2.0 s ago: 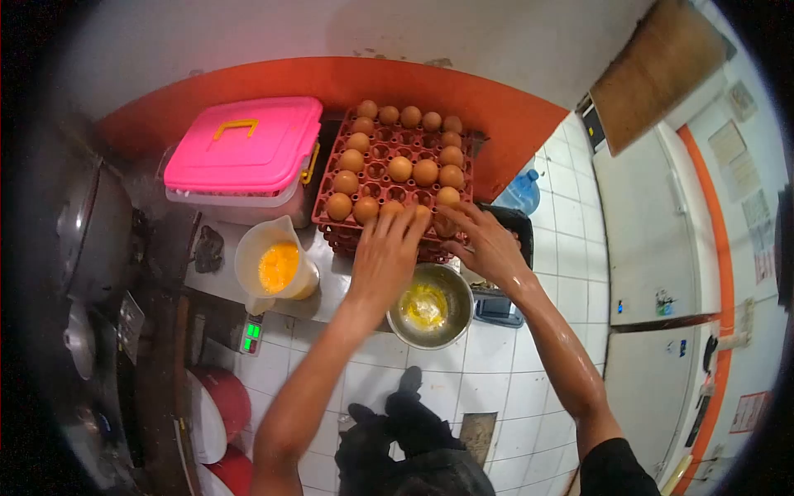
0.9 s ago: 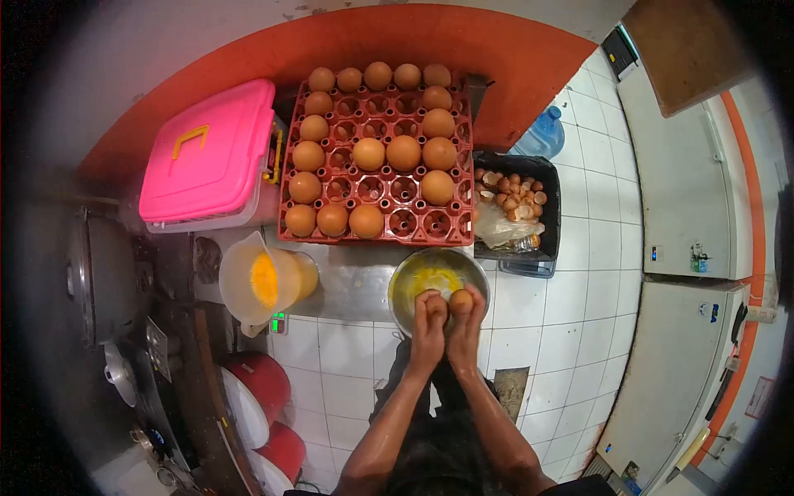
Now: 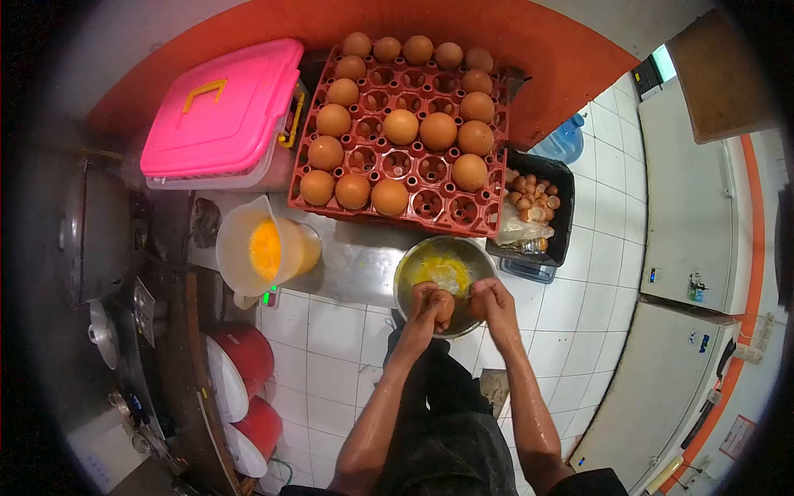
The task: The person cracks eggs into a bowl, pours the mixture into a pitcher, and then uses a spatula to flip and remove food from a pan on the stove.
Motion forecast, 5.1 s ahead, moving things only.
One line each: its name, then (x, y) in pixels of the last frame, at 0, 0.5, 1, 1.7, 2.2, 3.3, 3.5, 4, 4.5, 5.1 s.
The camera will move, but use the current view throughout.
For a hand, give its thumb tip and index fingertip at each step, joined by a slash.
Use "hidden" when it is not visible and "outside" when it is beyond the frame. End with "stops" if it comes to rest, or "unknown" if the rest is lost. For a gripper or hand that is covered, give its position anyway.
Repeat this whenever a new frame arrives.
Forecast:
brown egg: (442, 305) (462, 295) (448, 295) (489, 279) (522, 272) hidden hidden hidden hidden hidden
brown egg: (478, 304) (486, 299) (496, 297) (510, 294) hidden (427, 299) (446, 297) (443, 299) (420, 312) (422, 310)
brown egg: (469, 172) (469, 172) (469, 172) (469, 172) (469, 172) (532, 201) (493, 280) (479, 288) (453, 298) (444, 298)
left hand: (437, 294)/(437, 286) (458, 302)/(452, 278) (440, 298)/(443, 278) (422, 283)/(426, 269) (438, 267)/(441, 262) (424, 287)/(429, 283) (440, 284)/(447, 281) (437, 285)/(441, 279) (443, 311)/(433, 288) (442, 310)/(433, 286)
right hand: (484, 287)/(480, 283) (471, 307)/(467, 282) (463, 302)/(460, 279) (499, 283)/(502, 267) (532, 277)/(529, 261) (537, 199)/(547, 181) (497, 279)/(507, 255) (487, 288)/(485, 268) (470, 287)/(463, 281) (452, 316)/(444, 283)

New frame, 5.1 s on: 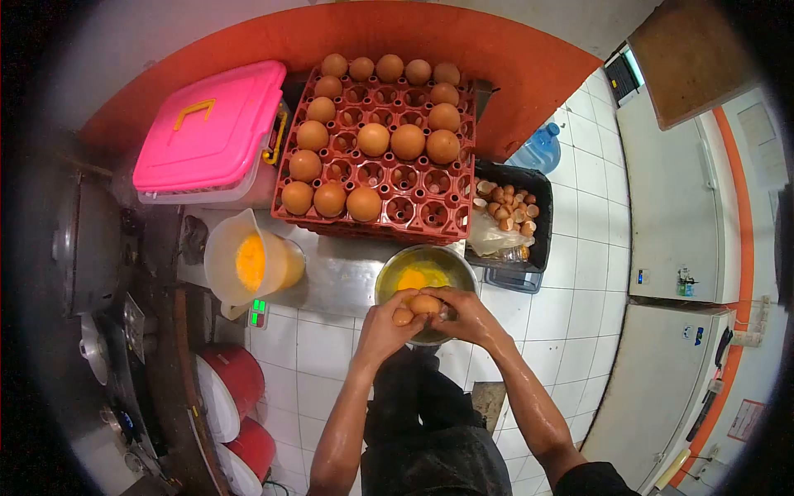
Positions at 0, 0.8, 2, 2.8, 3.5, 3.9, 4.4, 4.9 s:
brown egg: (402, 316) (403, 313) (405, 310) (419, 304) (398, 311) (399, 313) (399, 311) (425, 312)
brown egg: (443, 146) (443, 146) (442, 148) (445, 296) (429, 304) (424, 303) (419, 301) (463, 290)
left hand: (422, 315)/(412, 293) (417, 311)/(416, 288) (419, 306)/(415, 297) (415, 290)/(418, 285) (419, 309)/(415, 290) (420, 313)/(412, 294) (415, 313)/(409, 290) (448, 317)/(446, 276)
right hand: (431, 320)/(421, 288) (426, 314)/(419, 282) (451, 162)/(440, 125) (436, 293)/(447, 273) (436, 290)/(434, 282) (430, 309)/(426, 282) (429, 310)/(422, 280) (467, 296)/(462, 268)

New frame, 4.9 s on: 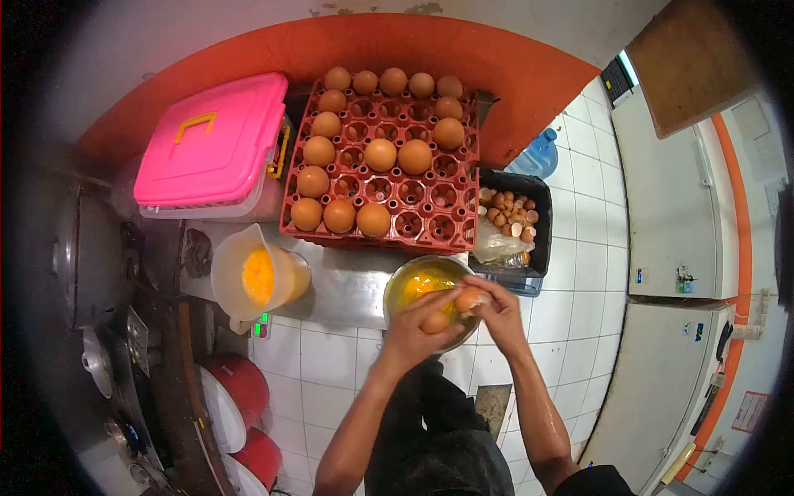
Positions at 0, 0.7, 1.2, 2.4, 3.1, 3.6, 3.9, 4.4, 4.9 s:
brown egg: (434, 322) (431, 323) (420, 315) (408, 327) (407, 319) (413, 318) (413, 315) (407, 318) (403, 311)
brown egg: (414, 156) (414, 156) (495, 280) (442, 311) (427, 313) (431, 308) (431, 308) (424, 305) (419, 300)
left hand: (456, 326)/(454, 287) (443, 322)/(438, 310) (421, 304)/(420, 296) (424, 317)/(420, 301) (426, 322)/(415, 302) (433, 314)/(421, 298) (429, 314)/(419, 295) (421, 314)/(415, 288) (408, 306)/(409, 285)
right hand: (473, 305)/(468, 278) (432, 163)/(433, 121) (503, 279)/(508, 258) (455, 295)/(451, 285) (437, 321)/(428, 293) (438, 317)/(432, 293) (435, 314)/(430, 291) (436, 316)/(427, 291) (446, 307)/(425, 289)

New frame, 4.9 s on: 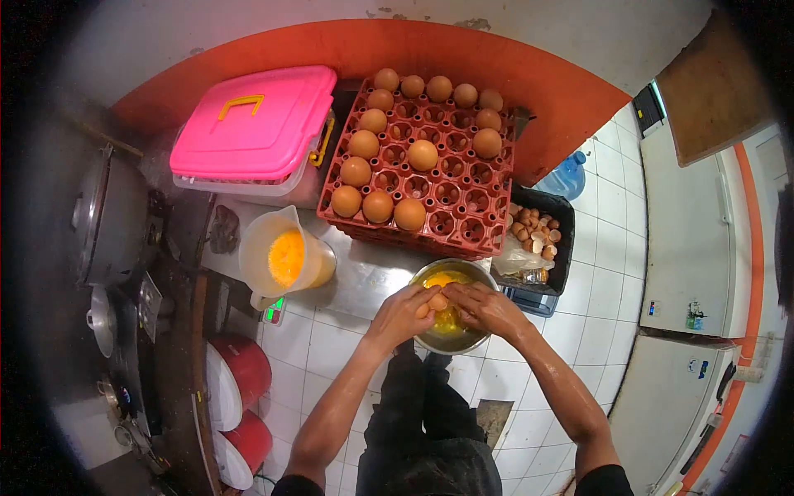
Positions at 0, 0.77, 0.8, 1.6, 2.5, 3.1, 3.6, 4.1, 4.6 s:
brown egg: (422, 310) (454, 318) (450, 320) (455, 322) (457, 323) (454, 312) (450, 312) (447, 307) (444, 302)
brown egg: (409, 215) (409, 215) (409, 215) (488, 311) (483, 324) (477, 321) (471, 324) (467, 318) hidden
left hand: (427, 306)/(432, 285) (476, 320)/(472, 309) (468, 322)/(464, 314) (454, 312)/(453, 307) (454, 304)/(461, 308) (454, 318)/(449, 297) (445, 317)/(448, 295) (442, 313)/(445, 288) (435, 304)/(446, 285)
right hand: (465, 310)/(447, 289) (507, 222)/(513, 181) (479, 220)/(479, 178) (490, 305)/(494, 288) (471, 325)/(466, 298) (464, 316)/(466, 294) (453, 317)/(456, 291) (451, 313)/(451, 284) (466, 312)/(458, 285)

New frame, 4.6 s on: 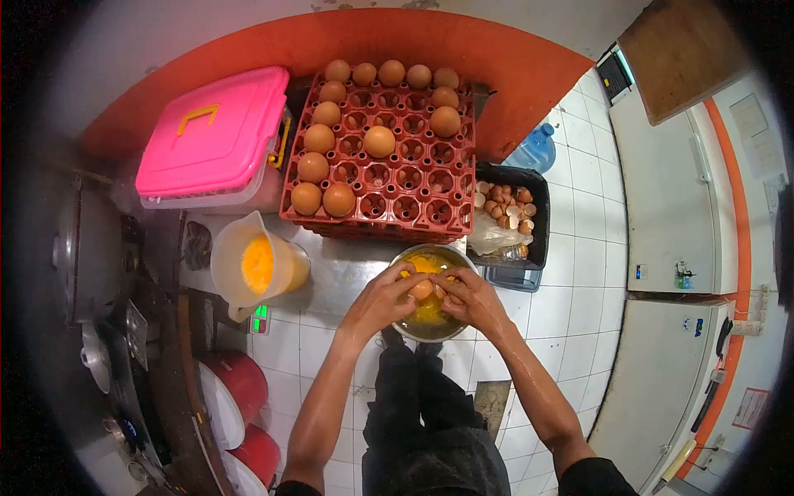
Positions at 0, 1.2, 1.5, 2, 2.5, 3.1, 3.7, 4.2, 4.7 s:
brown egg: hidden (426, 297) (394, 300) (390, 290) (381, 292) (385, 297) stops
brown egg: (378, 141) (375, 142) (364, 83) (361, 87) stops
brown egg: (326, 114) (326, 114) (326, 114) (323, 114) (390, 89) stops
brown egg: (319, 139) (319, 139) (319, 139) (319, 139) (319, 139) (317, 138) (417, 91) stops
brown egg: (313, 167) (313, 167) (313, 167) (313, 167) (313, 167) (313, 167) (313, 167) (311, 169) (413, 118)
left hand: (411, 293)/(420, 272) (426, 287)/(429, 274) (395, 292)/(399, 280) (393, 283)/(397, 271) (386, 285)/(392, 274) (388, 288)/(396, 282) stops
right hand: (445, 297)/(432, 270) (371, 144)/(364, 108) (357, 91)/(352, 64) (340, 111)/(307, 111) (390, 88)/(380, 64) (324, 142)/(300, 127) (415, 90)/(400, 70) (327, 172)/(295, 169) (423, 124)/(405, 94)

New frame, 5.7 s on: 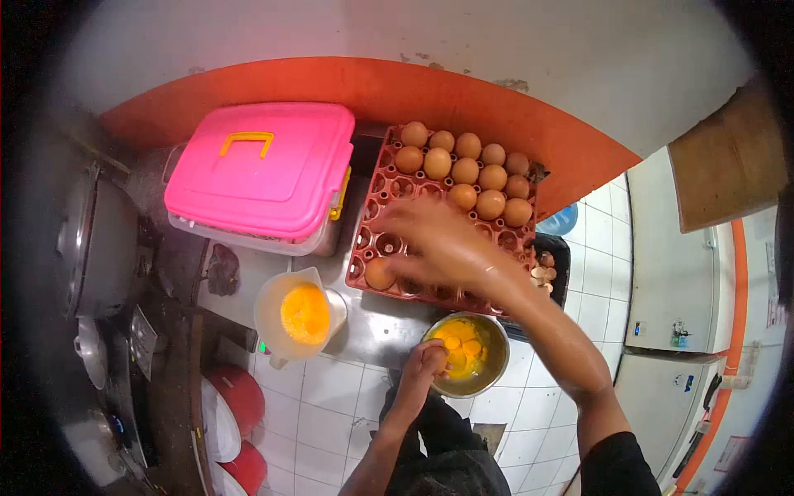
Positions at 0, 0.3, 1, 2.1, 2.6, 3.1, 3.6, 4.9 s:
brown egg: (434, 357) (434, 358) (439, 361) (465, 364) (453, 370) (445, 371) stops
brown egg: (380, 273) (375, 270) (432, 190) stops
brown egg: (517, 212) (517, 212) (516, 212) (489, 360) (481, 353) (462, 360) (458, 355) hidden
left hand: (440, 355)/(442, 343) (440, 352)/(441, 342) (436, 352)/(445, 343) (466, 358)/(464, 349) (460, 360)/(457, 355) (465, 369)/(458, 350) (463, 368)/(458, 347) (441, 361)/(444, 347)
right hand: (390, 265)/(378, 236) (381, 277)/(374, 260) (512, 207)/(514, 182) (513, 357)/(512, 338) (491, 352)/(490, 338) (475, 371)/(470, 349) (472, 367)/(467, 341) (495, 216)/(504, 185)

